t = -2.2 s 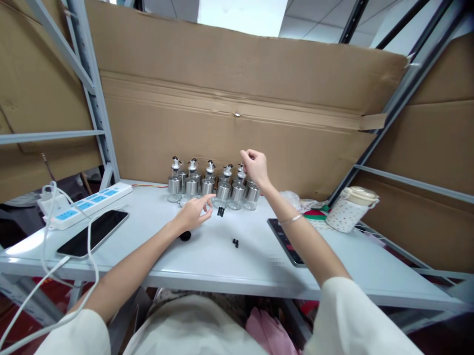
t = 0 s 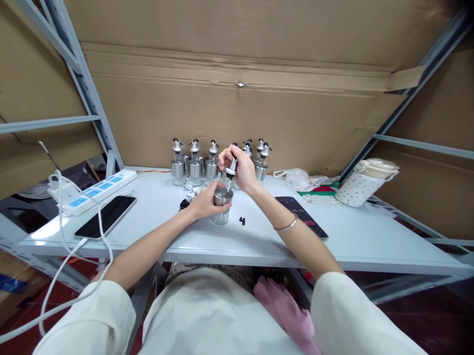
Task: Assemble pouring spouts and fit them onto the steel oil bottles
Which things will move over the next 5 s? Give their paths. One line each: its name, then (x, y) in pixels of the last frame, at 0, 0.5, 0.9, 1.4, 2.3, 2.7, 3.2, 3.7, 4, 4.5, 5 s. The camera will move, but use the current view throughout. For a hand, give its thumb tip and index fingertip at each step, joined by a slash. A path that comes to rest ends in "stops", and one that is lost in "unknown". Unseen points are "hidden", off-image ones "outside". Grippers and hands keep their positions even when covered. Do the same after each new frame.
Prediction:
steel and glass oil bottle: (221, 200) (221, 201) (222, 201) (221, 199) (229, 169) stops
assembled silver and black pouring spout: (232, 168) (227, 172) (226, 178) (225, 171) (234, 143) (230, 147) (231, 151) stops
silver spout body: hidden hidden hidden hidden (193, 196) (193, 196) (194, 194) (204, 198) (212, 194) (217, 193) (219, 194)
left hand: (229, 205)/(222, 190) (229, 206)/(222, 191) (230, 206)/(223, 191) (228, 203)/(221, 183) (192, 177)/(195, 177) (186, 178)/(192, 178) (188, 189)/(197, 191) (199, 191)/(205, 195) (205, 189)/(212, 192) (211, 195)/(214, 193) (213, 197)/(211, 199)
right hand: (233, 140)/(231, 160) (228, 147)/(228, 164) (225, 153)/(226, 169) (219, 182)/(222, 176) (228, 146)/(231, 146) (224, 153)/(228, 150) (231, 159)/(237, 148) (228, 179)/(225, 179) (218, 195)/(217, 193) (218, 187)/(221, 188) (229, 199)/(233, 200)

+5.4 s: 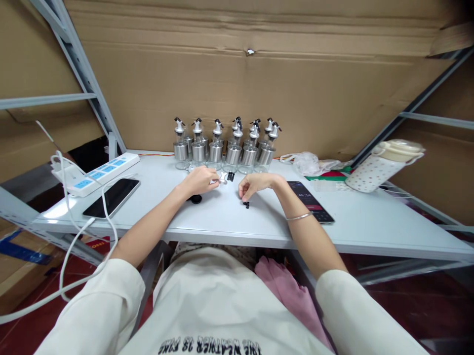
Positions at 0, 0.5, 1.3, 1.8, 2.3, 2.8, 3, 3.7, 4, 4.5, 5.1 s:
silver spout body: (223, 177) (223, 178) (224, 179) (224, 178) (224, 176) (229, 169) (234, 169) (235, 188) (236, 191) (236, 186) (236, 180)
small black nozzle tip: (244, 202) (236, 188) (229, 178) (229, 177) (230, 177) (231, 176) (229, 178) hidden hidden hidden hidden
round black spout stopper: (188, 189) (188, 189) (188, 189) (188, 189) (188, 189) (188, 189) (188, 189) hidden hidden hidden (226, 177)
left hand: (216, 182)/(215, 184) (217, 182)/(216, 184) (218, 182)/(218, 184) (219, 182)/(218, 184) (217, 179)/(217, 178) (203, 167)/(209, 167) (209, 173)/(204, 177) (225, 188)/(215, 191) (226, 180)/(222, 184) (228, 181)/(227, 183) (216, 179)/(215, 178)
right hand: (243, 203)/(242, 199) (236, 191)/(239, 190) (230, 178)/(230, 175) (228, 174)/(228, 174) (227, 170)/(223, 172) (233, 159)/(230, 164) (236, 156)/(234, 163) (225, 185)/(228, 186) (224, 192)/(226, 193) (216, 196)/(217, 196) (224, 172)/(234, 179)

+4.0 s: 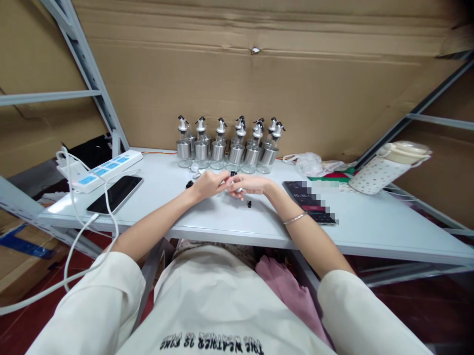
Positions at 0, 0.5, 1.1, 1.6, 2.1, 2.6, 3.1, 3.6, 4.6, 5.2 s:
silver spout body: (238, 189) (239, 184) (240, 179) (239, 178) (240, 167) (234, 167) (233, 169) (231, 175) (228, 175) (227, 171)
left hand: (229, 179)/(225, 183) (231, 180)/(229, 181) (219, 178)/(218, 177) (221, 177)/(218, 180) (221, 178)/(218, 182) (221, 176)/(218, 180) (221, 176)/(219, 178) (221, 182)/(230, 170) (218, 181)/(225, 174) (223, 176)/(228, 167)
right hand: (227, 191)/(228, 191) (219, 195)/(219, 195) (227, 170)/(237, 177) (228, 170)/(234, 176) (236, 157)/(232, 162) (233, 161)/(235, 161) (233, 165)/(234, 164) (230, 169)/(232, 169) (228, 171)/(229, 171) (226, 178)/(228, 174)

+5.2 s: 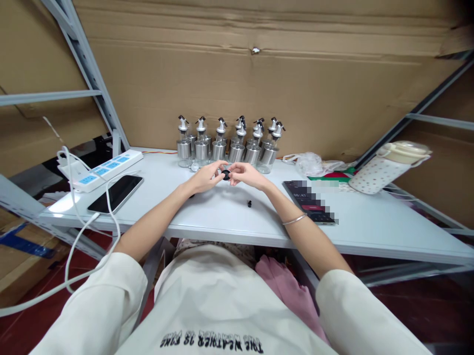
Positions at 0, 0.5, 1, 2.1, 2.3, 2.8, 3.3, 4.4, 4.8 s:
round black spout stopper: (226, 175) (226, 172) (224, 176) (223, 165) (221, 170) (220, 176) (218, 179) stops
thin black spout lever: (235, 176) (235, 176) (235, 176) (235, 176) (235, 176) (237, 180) (240, 182) (235, 165) (233, 166)
left hand: (223, 175)/(228, 167) (224, 174)/(224, 169) (222, 179)/(216, 180) (226, 172)/(225, 163) (224, 176)/(226, 167) (219, 183)/(226, 169) (217, 185)/(227, 167) (225, 188)/(227, 180) (220, 188)/(225, 179)
right hand: (226, 177)/(228, 173) (227, 177)/(228, 171) (228, 181)/(227, 174) (228, 172)/(230, 168) (234, 171)/(229, 171) (240, 181)/(239, 182) (243, 179)/(240, 179) (234, 168)/(235, 169) (233, 170)/(231, 168)

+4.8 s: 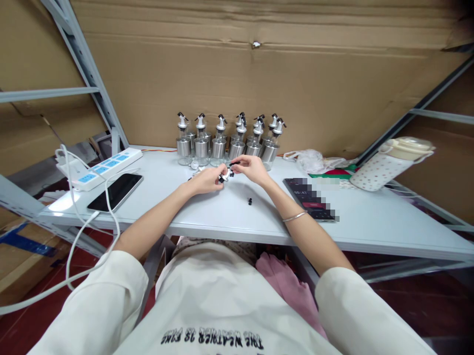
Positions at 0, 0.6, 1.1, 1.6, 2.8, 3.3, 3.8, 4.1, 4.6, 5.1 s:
left hand: (220, 185)/(225, 177) (224, 181)/(227, 162) (222, 183)/(228, 159) (222, 184)/(228, 163) (224, 181)/(225, 158) (223, 180)/(226, 159) stops

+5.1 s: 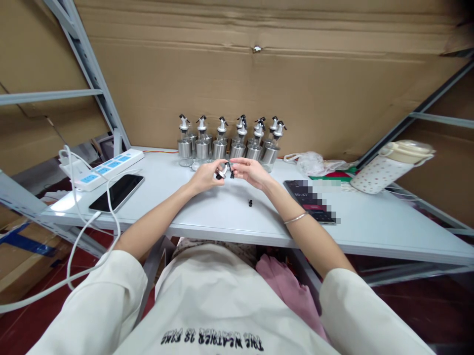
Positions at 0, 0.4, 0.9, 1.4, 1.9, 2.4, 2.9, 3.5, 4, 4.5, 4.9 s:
silver spout body: (224, 171) (223, 171) (222, 170) (224, 175) (239, 132) (258, 77) outside (244, 145) (236, 139) (231, 151) (223, 131)
steel and glass oil bottle: hidden hidden hidden hidden hidden hidden (252, 60) (229, 172) (227, 176) (227, 177) (222, 163)
left hand: (221, 180)/(227, 164) (221, 181)/(227, 164) (223, 181)/(225, 165) (223, 182)/(225, 170) (221, 169)/(225, 158) (218, 168)/(223, 168) (217, 157)/(208, 136) (235, 176)/(227, 156) (231, 181)/(227, 168) (231, 181)/(229, 166) (224, 172)/(220, 153)
right hand: (232, 168)/(231, 163) (231, 172)/(228, 169) (229, 170)/(226, 169) (227, 167)/(226, 170) (230, 90)/(232, 108) (225, 128)/(228, 127) (264, 20)/(261, 21) (233, 155)/(229, 151) (234, 104)/(232, 140) (223, 125)/(228, 150) (217, 145)/(216, 128)

